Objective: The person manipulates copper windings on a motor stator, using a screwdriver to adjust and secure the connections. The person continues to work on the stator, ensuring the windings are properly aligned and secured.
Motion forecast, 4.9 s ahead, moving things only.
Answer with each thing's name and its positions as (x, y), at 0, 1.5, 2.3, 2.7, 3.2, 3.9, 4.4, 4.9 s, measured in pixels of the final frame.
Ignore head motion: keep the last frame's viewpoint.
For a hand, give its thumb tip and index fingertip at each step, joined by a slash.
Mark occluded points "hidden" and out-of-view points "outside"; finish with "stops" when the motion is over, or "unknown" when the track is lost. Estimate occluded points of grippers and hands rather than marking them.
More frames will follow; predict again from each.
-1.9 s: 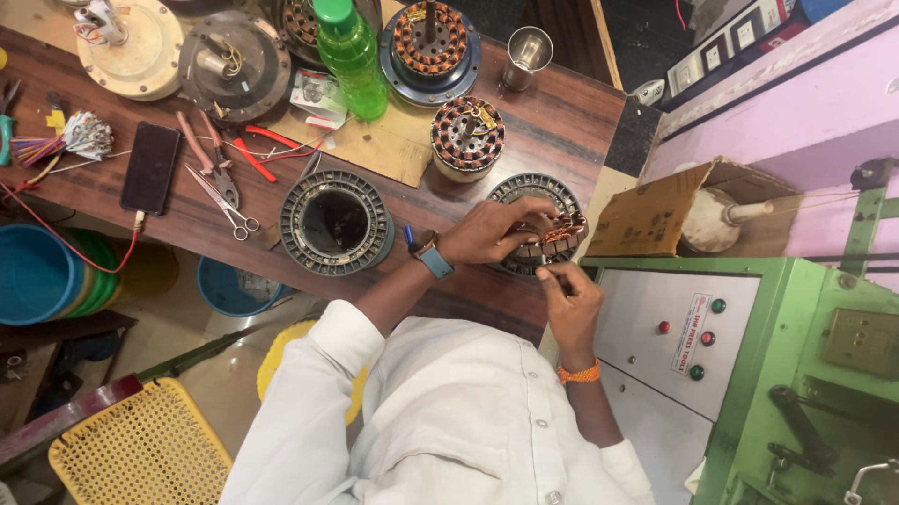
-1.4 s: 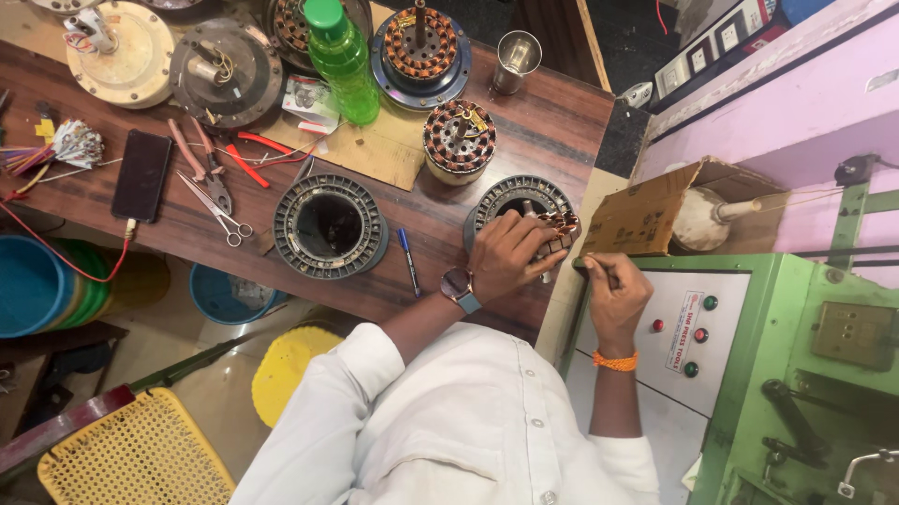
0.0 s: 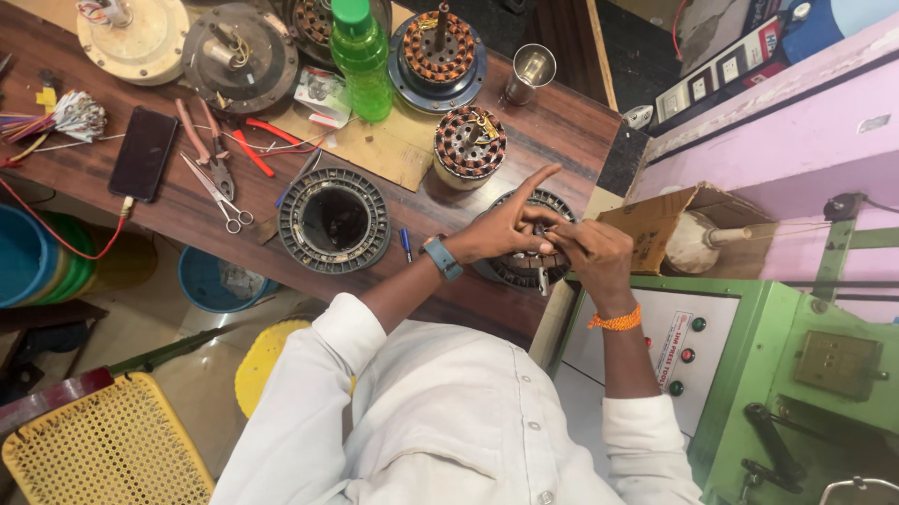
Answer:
left hand: (547, 253)/(558, 170) (549, 266)/(547, 241) (556, 264)/(536, 208) (540, 252)/(552, 191) (540, 284)/(549, 242) (554, 267)/(545, 247) (541, 257)/(523, 209) (530, 265)/(543, 212)
right hand: (553, 233)/(559, 231) (583, 276)/(589, 273) (557, 234)/(566, 230) (552, 251)/(562, 249) (551, 280)/(551, 284) (572, 248)/(576, 240) (548, 245)/(561, 238) (546, 290)/(553, 291)

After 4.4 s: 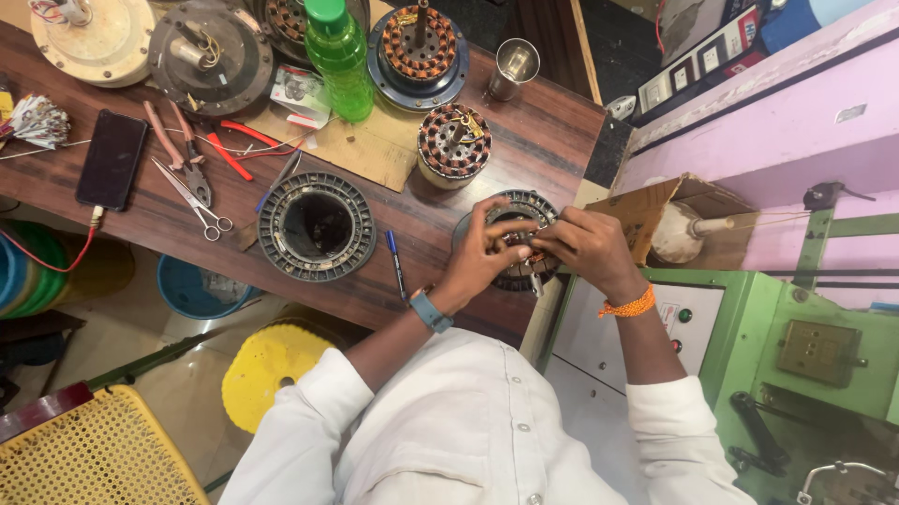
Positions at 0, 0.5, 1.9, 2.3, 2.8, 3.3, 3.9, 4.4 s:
left hand: (529, 254)/(510, 206) (518, 263)/(529, 209) (534, 280)/(535, 250) (514, 254)/(508, 206) (491, 259)/(501, 228) (526, 263)/(518, 251) (525, 285)/(518, 248) (523, 276)/(520, 254)
right hand: (536, 242)/(548, 235) (535, 287)/(542, 288) (544, 246)/(549, 238) (523, 237)/(531, 230) (505, 295)/(511, 294) (510, 280)/(511, 285) (542, 287)/(542, 284) (546, 266)/(554, 261)

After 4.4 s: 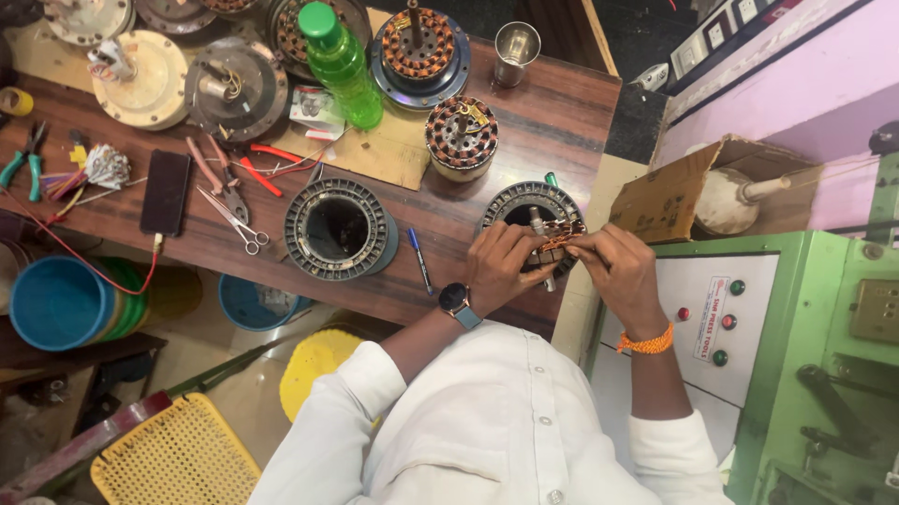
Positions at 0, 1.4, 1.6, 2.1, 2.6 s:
left hand: (549, 261)/(542, 239) (544, 250)/(560, 214) (547, 272)/(555, 229) (559, 267)/(552, 239) (556, 257)/(544, 212)
right hand: (570, 248)/(578, 242) (560, 278)/(561, 288) (558, 282)/(561, 288) (588, 251)/(592, 245) (563, 229)/(563, 222)

